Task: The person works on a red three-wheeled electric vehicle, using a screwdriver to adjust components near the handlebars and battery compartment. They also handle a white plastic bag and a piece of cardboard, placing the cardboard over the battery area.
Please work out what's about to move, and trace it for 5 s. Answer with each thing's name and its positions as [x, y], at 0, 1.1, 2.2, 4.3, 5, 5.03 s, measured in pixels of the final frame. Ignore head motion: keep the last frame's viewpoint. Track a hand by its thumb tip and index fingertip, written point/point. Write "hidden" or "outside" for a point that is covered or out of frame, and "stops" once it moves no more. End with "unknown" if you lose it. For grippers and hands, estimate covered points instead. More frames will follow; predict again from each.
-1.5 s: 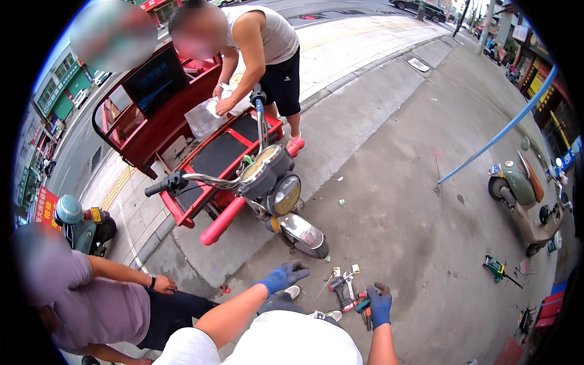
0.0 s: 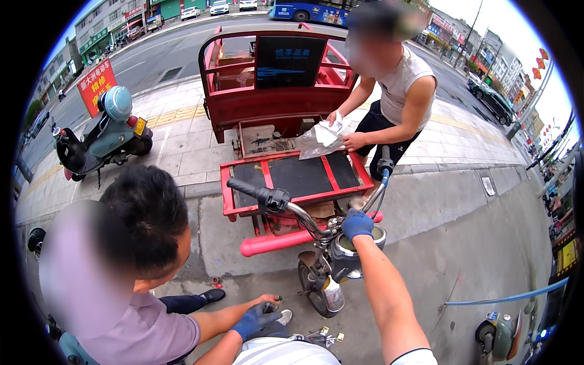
red-framed black padded seat: [294, 176] [294, 176] [294, 176] [289, 178] [292, 153] [290, 152]
green-handled screwdrivers: [266, 311] [305, 309] [335, 341] hidden hidden hidden
left hand: [278, 313]/[275, 310] [317, 303]/[312, 290] [346, 337]/[341, 334] [222, 214]/[233, 224] [209, 155]/[218, 164] [208, 152]/[218, 161]
right hand: [349, 217]/[350, 216] [409, 307]/[414, 302] [335, 360]/[338, 351] [272, 334]/[272, 337] [227, 265]/[231, 268] [226, 262]/[230, 264]

